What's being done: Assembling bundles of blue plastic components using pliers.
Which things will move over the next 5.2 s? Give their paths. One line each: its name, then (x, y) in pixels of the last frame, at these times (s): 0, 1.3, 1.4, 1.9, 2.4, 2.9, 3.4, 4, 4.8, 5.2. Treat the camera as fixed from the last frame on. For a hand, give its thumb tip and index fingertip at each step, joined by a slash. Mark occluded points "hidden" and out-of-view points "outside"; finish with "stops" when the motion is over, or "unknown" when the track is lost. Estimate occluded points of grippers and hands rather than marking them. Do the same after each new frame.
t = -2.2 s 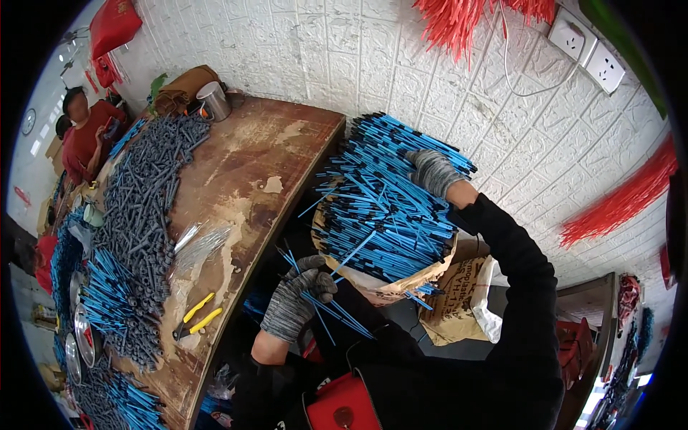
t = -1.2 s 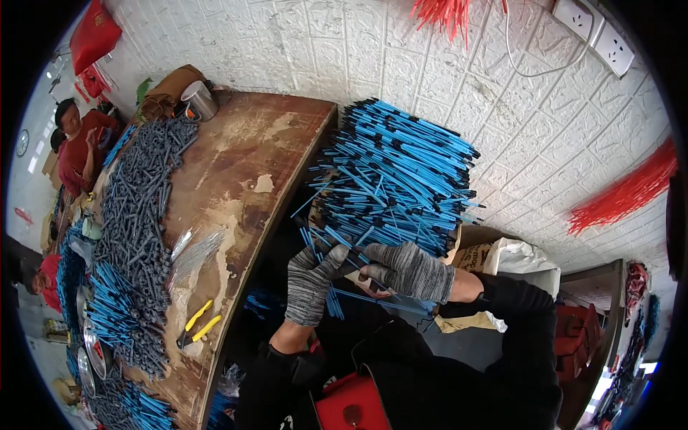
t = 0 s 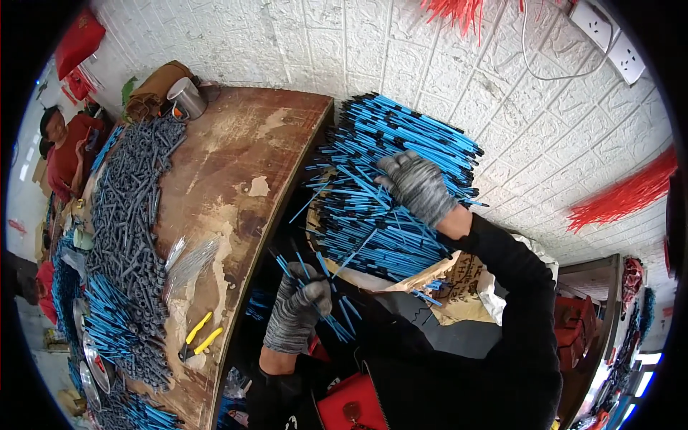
bundle of blue plastic ribs: (317, 296) (332, 307) (330, 306) (329, 292) (324, 262) (316, 285) (312, 301) (319, 286) (308, 273) (318, 267)
left hand: (308, 276)/(313, 271) (320, 274)/(319, 272) (326, 279)/(325, 275) (309, 260)/(312, 246) (319, 228)/(313, 213) (294, 253)/(297, 244) (311, 289)/(308, 274) (313, 274)/(310, 261) (299, 252)/(296, 238) (317, 245)/(310, 232)
right hand: (383, 179)/(383, 165) (410, 220)/(412, 209) (417, 202)/(423, 192) (423, 192)/(419, 187) (404, 286)/(396, 271) (404, 289)/(385, 274) (418, 250)/(407, 230) (424, 183)/(420, 172) (425, 219)/(422, 208) (403, 281)/(401, 270)

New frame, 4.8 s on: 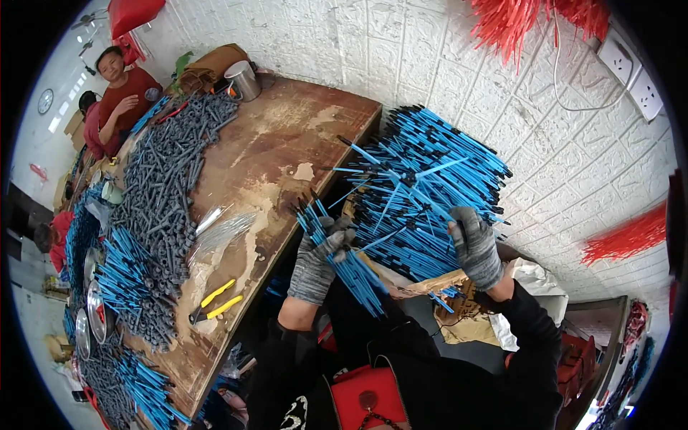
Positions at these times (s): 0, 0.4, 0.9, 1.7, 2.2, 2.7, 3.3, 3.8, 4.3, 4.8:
bundle of blue plastic ribs: (339, 256) (350, 251) (338, 286) (353, 261) (366, 276) (343, 272) (369, 272) (350, 284) (337, 298) (316, 305)
left hand: (334, 235)/(333, 222) (353, 230)/(348, 217) (335, 268)/(342, 256) (367, 252)/(366, 233) (357, 275)/(363, 260) (340, 242)/(341, 229) (374, 269)/(365, 249) (344, 264)/(349, 247) (332, 276)/(333, 256) (303, 288)/(304, 267)
right hand: (454, 224)/(452, 212) (425, 278)/(425, 267) (426, 170)/(427, 160) (398, 259)/(378, 266) (393, 284)/(391, 275) (452, 155)/(456, 142) (393, 290)/(393, 270) (445, 206)/(448, 198) (441, 213)/(443, 208) (391, 170)/(390, 164)

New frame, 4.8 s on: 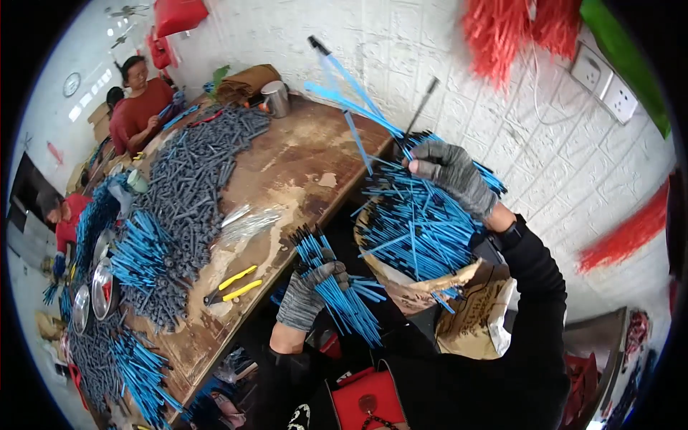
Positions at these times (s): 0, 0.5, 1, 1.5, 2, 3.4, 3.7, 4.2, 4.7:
bundle of blue plastic ribs: (335, 288) (239, 331) (256, 347) (244, 348) (245, 353) (244, 345) (250, 344) (264, 344) (287, 370)
few blue plastic ribs with black tips: (382, 124) (277, 269) (258, 324) (257, 336) (283, 279) (319, 174) stops
thin metal wire: hidden hidden hidden hidden hidden hidden hidden (222, 247) (252, 344)
left hand: (326, 270)/(328, 254) (221, 314)/(221, 300) (249, 342)/(244, 321) (254, 337)/(241, 327) (255, 344)/(241, 328) (245, 330)/(237, 316) (248, 333)/(245, 319) (260, 330)/(259, 317) (282, 356)/(278, 342)
right hand: (408, 171)/(407, 168) (288, 235)/(271, 235) (272, 322)/(256, 330) (257, 317)/(250, 309) (255, 239)/(256, 243) (257, 238)/(251, 226) (253, 216)/(252, 212) (232, 248)/(232, 242) (284, 340)/(256, 336)

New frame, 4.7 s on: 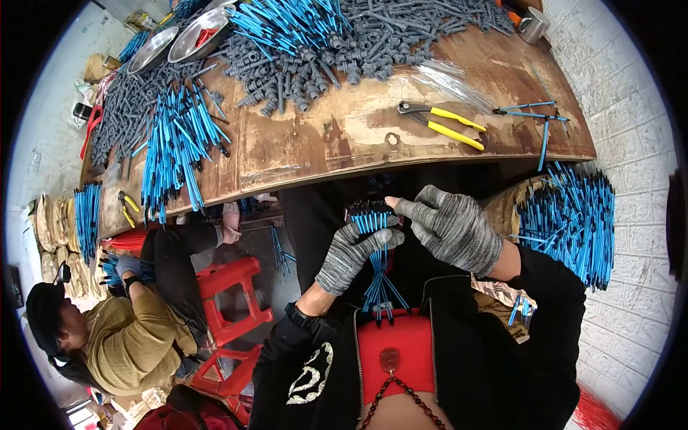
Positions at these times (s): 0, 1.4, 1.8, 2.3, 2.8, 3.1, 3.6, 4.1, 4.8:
bundle of blue plastic ribs: (377, 253) (385, 260) (385, 259) (386, 259) (386, 264) (387, 264) (374, 202) (394, 205) (372, 194)
thin metal wire: (378, 202) (385, 211) (378, 210) (375, 208) (370, 216) (371, 217) (370, 176) (401, 175) (368, 157)
left hand: (388, 236)/(393, 218) (397, 245)/(407, 229) (400, 244)/(408, 228) (400, 244)/(409, 228) (401, 251)/(410, 234) (405, 254)/(412, 237) (395, 190)/(399, 175) (409, 192)/(417, 181) (386, 181)/(392, 165)
right hand: (419, 227)/(395, 199) (421, 220)/(411, 207) (415, 214)/(406, 204) (415, 216)/(404, 206) (410, 225)/(397, 207) (413, 228)/(398, 209) (457, 93)/(456, 80) (451, 85)/(451, 80) (428, 127)/(418, 108)

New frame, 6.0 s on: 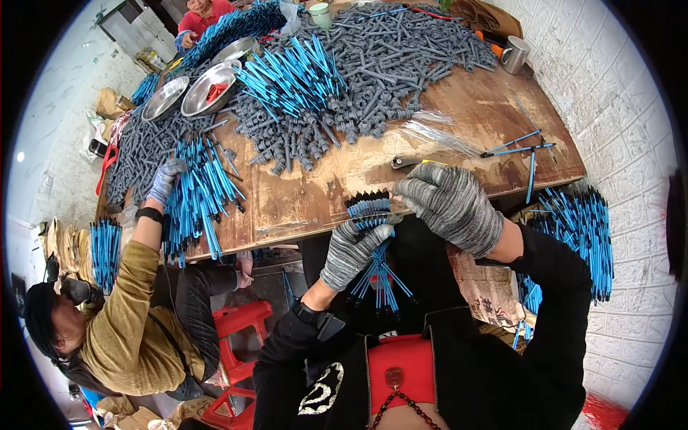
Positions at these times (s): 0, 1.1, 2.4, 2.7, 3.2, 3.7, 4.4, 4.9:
thin metal wire: (385, 196) (386, 197) (381, 207) (380, 207) (377, 217) (370, 209) (374, 208) (379, 200)
right hand: (407, 206)/(401, 189) (415, 201)/(401, 182) (410, 200)/(393, 185) (408, 203)/(393, 187) (403, 210)/(389, 193) (399, 199)/(385, 183) (400, 195)/(383, 181) (436, 196)/(424, 180)

